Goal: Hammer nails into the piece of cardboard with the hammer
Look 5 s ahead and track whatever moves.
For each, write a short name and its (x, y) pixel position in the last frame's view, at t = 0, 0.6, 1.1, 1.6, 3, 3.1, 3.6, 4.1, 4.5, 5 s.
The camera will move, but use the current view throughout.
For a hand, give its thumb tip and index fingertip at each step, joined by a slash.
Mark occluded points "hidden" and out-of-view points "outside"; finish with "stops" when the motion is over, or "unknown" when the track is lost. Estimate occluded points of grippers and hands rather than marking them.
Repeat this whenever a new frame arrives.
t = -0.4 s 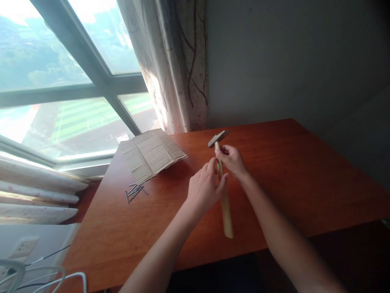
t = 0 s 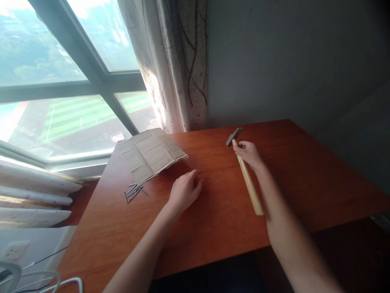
piece of cardboard: (153, 153) (153, 153) (153, 153) (153, 152) (191, 193) (191, 193) (194, 196) (195, 195) (196, 194) (200, 210)
left hand: (200, 181)/(202, 176) (200, 182)/(202, 179) (199, 183)/(202, 179) (167, 152)/(164, 146) (183, 190)/(190, 180) (172, 176)/(176, 165) (164, 171)/(163, 165) (169, 172)/(165, 163) (167, 172)/(164, 162) (164, 177)/(161, 173)
right hand: (233, 147)/(236, 151) (233, 150)/(236, 152) (233, 150)/(234, 153) (248, 139)/(248, 145) (207, 168)/(208, 157) (207, 167)/(209, 155) (209, 170)/(212, 158) (207, 171)/(210, 158) (208, 168)/(210, 155) (212, 180)/(213, 165)

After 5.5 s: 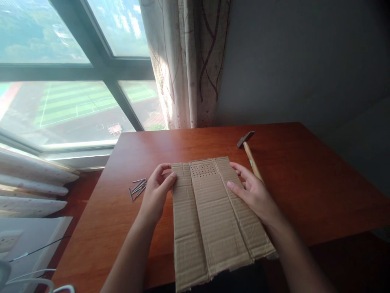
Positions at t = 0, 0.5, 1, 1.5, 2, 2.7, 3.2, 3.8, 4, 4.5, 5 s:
piece of cardboard: (216, 215) (207, 200) (208, 195) (207, 194) stops
bunch of metal nails: (138, 190) (138, 190) (138, 190) (138, 190) (138, 190) (138, 190) (138, 190) (141, 189) (141, 188) (144, 188) (145, 186)
left hand: (179, 174)/(176, 171) (180, 172)/(176, 161) (182, 170)/(176, 159) (171, 167)/(167, 159) (201, 189)/(205, 178) (196, 186)/(202, 178) (135, 189)/(131, 187) (131, 192)/(127, 196) (133, 189)/(132, 191) (142, 186)/(140, 186) (152, 189)/(144, 197)
right hand: (229, 182)/(229, 165) (223, 175)/(225, 158) (222, 173)/(225, 156) (226, 170)/(227, 156) (212, 179)/(207, 172) (222, 173)/(217, 168) (239, 159)/(235, 156) (231, 167)/(227, 167) stops

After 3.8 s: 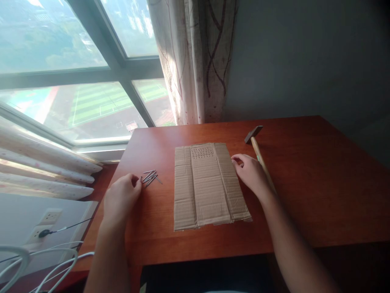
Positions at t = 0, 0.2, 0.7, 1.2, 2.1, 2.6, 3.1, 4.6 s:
left hand: (141, 180)/(138, 183) (143, 178)/(142, 180) (150, 175)/(149, 176) (158, 178)/(152, 185) (157, 179)/(154, 184) (155, 184)/(151, 189) (150, 180)/(149, 182) (153, 179)/(153, 179)

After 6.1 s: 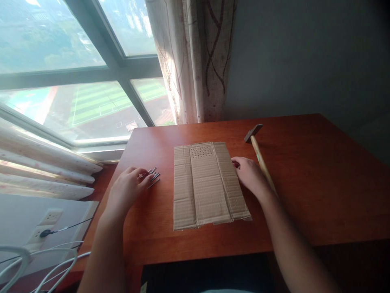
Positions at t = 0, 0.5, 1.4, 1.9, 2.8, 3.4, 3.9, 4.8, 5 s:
bunch of metal nails: (153, 177) (154, 176) (156, 171) (156, 171) (159, 169) (160, 168) hidden hidden (158, 170)
left hand: (152, 175)/(147, 176) (152, 180)/(152, 178) (154, 174)/(155, 171) (153, 174)/(154, 171) (158, 173)/(157, 169) (166, 179)/(156, 165) (165, 159)/(162, 151) (160, 161)/(158, 153) (153, 170)/(151, 167)

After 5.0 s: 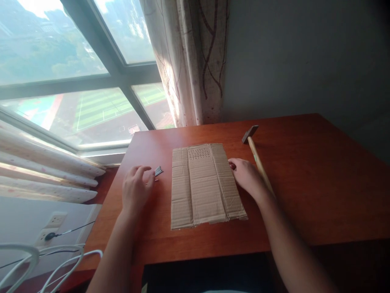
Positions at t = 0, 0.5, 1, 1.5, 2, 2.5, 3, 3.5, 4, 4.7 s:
single metal nail: hidden hidden hidden hidden hidden hidden hidden hidden (160, 176) (185, 156)
left hand: (153, 172)/(151, 169) (159, 176)/(159, 178) (161, 172)/(161, 174) (159, 171)/(160, 171) (164, 173)/(165, 173) (151, 173)/(152, 172) (157, 176)/(157, 176) (157, 176)/(157, 176) (158, 177)/(157, 179) (187, 159)/(184, 155)
right hand: (229, 167)/(226, 168) (229, 167)/(225, 168) (229, 167)/(226, 168) (240, 152)/(236, 152) (252, 149)/(255, 149) (245, 146)/(248, 149) (243, 146)/(245, 150) (242, 146)/(244, 151) (238, 148)/(241, 151) (243, 146)/(245, 149)

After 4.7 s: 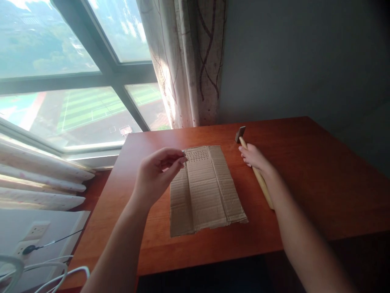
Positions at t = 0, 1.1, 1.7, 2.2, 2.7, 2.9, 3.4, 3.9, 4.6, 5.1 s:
wooden-handled hammer: (255, 168) (256, 167) (256, 167) (256, 168) (256, 167) (256, 168) (256, 168) (267, 175) (256, 182) (259, 183)
single metal nail: (185, 160) (207, 156) stops
left hand: (187, 162)/(183, 158) (205, 156)/(207, 155) (204, 157)/(207, 156) (204, 157)/(207, 157) (205, 158)/(208, 158) (205, 159)/(208, 158) (205, 159)/(207, 159) stops
right hand: (240, 147)/(242, 151) (242, 147)/(243, 150) (241, 147)/(243, 150) (241, 147)/(243, 150) (241, 147)/(243, 150) (241, 147)/(243, 150) (241, 147)/(243, 150) (237, 152)/(238, 157) (222, 157)/(225, 164) (224, 155)/(225, 163)

